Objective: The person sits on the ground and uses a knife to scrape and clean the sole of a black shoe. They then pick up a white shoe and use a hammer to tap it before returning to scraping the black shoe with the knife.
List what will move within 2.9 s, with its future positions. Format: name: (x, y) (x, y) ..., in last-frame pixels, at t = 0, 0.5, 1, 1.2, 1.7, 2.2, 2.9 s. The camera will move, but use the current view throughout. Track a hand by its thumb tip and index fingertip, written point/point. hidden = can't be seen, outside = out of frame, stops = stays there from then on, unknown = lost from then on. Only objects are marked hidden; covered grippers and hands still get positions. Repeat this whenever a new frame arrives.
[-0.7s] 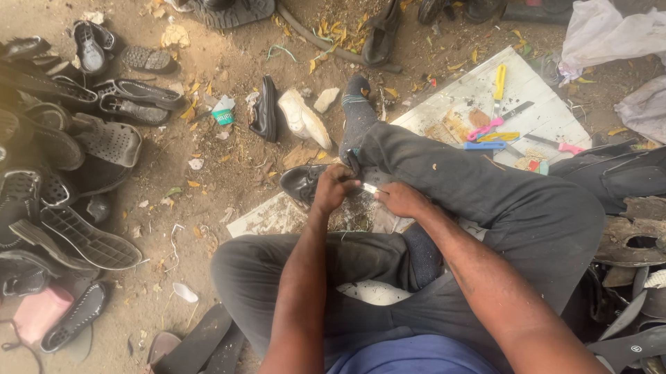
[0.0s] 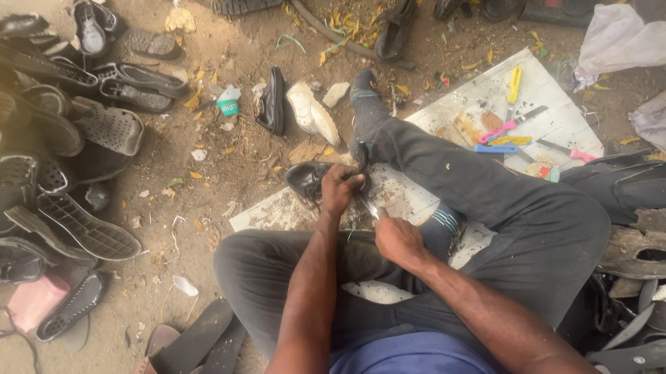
black shoe with loose sole: (314, 180) (304, 200) (333, 193) (336, 188) stops
knife with shiny blade: (373, 210) (376, 195) (370, 187) (369, 191) (358, 182) (359, 206) (350, 213)
left hand: (361, 175)/(358, 171) (348, 179)/(343, 179) (344, 169)/(342, 170) (343, 168)/(342, 167) (340, 166)/(340, 167) (337, 165)/(336, 167) (328, 162)/(328, 161)
right hand: (374, 221)/(380, 217) (375, 203)/(375, 191) (374, 198)/(376, 191) (377, 203)/(379, 202) (361, 196)/(363, 193) (362, 217)/(363, 205) (355, 225)/(357, 220)

